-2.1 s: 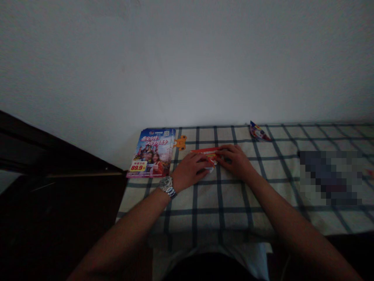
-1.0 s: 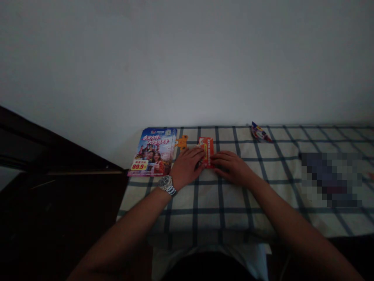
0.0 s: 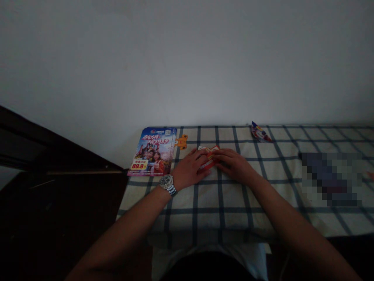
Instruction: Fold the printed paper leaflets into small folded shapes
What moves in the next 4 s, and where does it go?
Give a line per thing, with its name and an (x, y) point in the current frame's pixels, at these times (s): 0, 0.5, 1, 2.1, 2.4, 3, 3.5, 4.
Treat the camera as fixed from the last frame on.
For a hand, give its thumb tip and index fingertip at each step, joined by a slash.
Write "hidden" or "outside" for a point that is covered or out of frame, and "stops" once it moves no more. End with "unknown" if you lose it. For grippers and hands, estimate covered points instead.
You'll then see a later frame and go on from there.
left hand: (210, 173)/(212, 160) (208, 169)/(209, 157) (207, 168)/(210, 158) (207, 167)/(210, 161) (207, 163)/(209, 159) (206, 160)/(209, 155) (206, 160)/(209, 156) (208, 165)/(213, 161)
right hand: (217, 165)/(211, 158) (217, 166)/(211, 161) (216, 167)/(212, 164) (217, 165)/(215, 165) (217, 164)/(215, 161) (216, 159)/(214, 157) stops

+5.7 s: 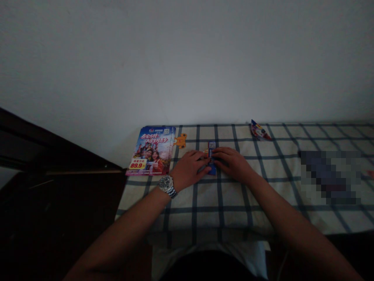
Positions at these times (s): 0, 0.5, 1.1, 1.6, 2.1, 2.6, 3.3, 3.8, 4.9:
right hand: (216, 162)/(211, 157) (215, 162)/(211, 156) (214, 165)/(210, 155) (214, 165)/(210, 155) (214, 165)/(209, 155) (214, 165)/(210, 155) (217, 162)/(211, 157) (217, 161)/(212, 157) (219, 152)/(218, 151)

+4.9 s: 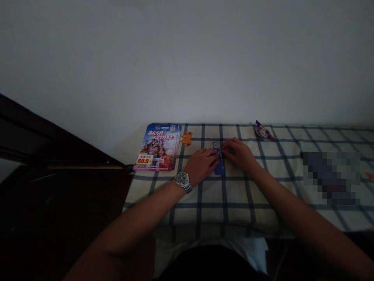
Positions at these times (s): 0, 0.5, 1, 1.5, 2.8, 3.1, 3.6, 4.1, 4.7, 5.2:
right hand: (224, 151)/(222, 150) (222, 151)/(221, 150) (222, 151)/(221, 151) (221, 144)/(220, 146) (222, 152)/(221, 151) (222, 152)/(221, 151) (223, 159)/(220, 153) (223, 172)/(220, 153) (224, 173)/(220, 153) (222, 158)/(218, 150)

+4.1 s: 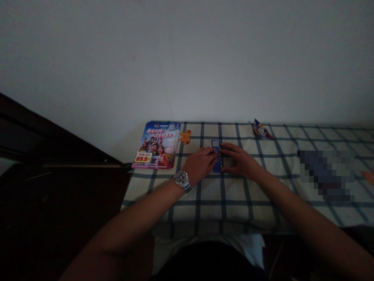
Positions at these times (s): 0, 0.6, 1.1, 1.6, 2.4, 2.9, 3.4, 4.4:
folded red and blue leaflet: (217, 156) (217, 157) (217, 156) (216, 156) (216, 156) (212, 151) stops
left hand: (217, 161)/(218, 155) (216, 161)/(218, 155) (216, 161)/(218, 155) (216, 161)/(218, 155) (216, 160)/(218, 154) (212, 159)/(213, 150) (209, 156)/(212, 150) (212, 158)/(212, 156)
right hand: (222, 170)/(218, 151) (222, 171)/(218, 151) (221, 156)/(216, 148) (220, 156)/(217, 148) (221, 155)/(216, 147) (222, 154)/(217, 149) (221, 157)/(218, 152) (219, 156)/(217, 154)

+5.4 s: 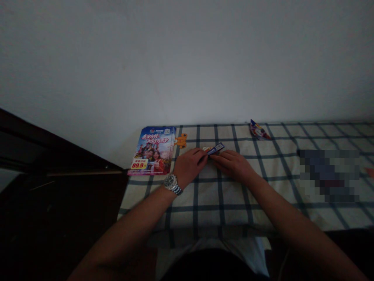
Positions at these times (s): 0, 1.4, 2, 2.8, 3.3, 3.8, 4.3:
folded red and blue leaflet: (212, 151) (210, 153) (210, 153) (210, 156) (210, 157) stops
right hand: (216, 165)/(209, 158) (219, 162)/(210, 159) (218, 162)/(211, 159) (218, 162)/(213, 160) (219, 162)/(215, 160) (218, 161)/(215, 159) (220, 159)/(216, 151)

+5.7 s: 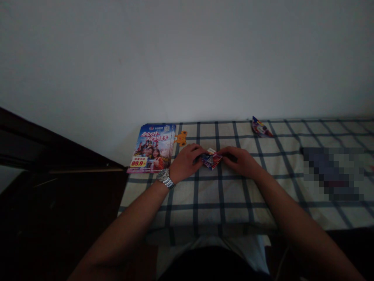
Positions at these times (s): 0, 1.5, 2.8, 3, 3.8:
folded red and blue leaflet: (211, 158) (211, 159) (214, 166) (214, 167) (213, 169)
left hand: (202, 159)/(210, 154) (205, 155)/(206, 150) (210, 155)/(208, 159) stops
right hand: (224, 159)/(217, 156) (222, 158)/(219, 155) (216, 159)/(215, 160) (216, 159)/(215, 162) (214, 160)/(214, 163)

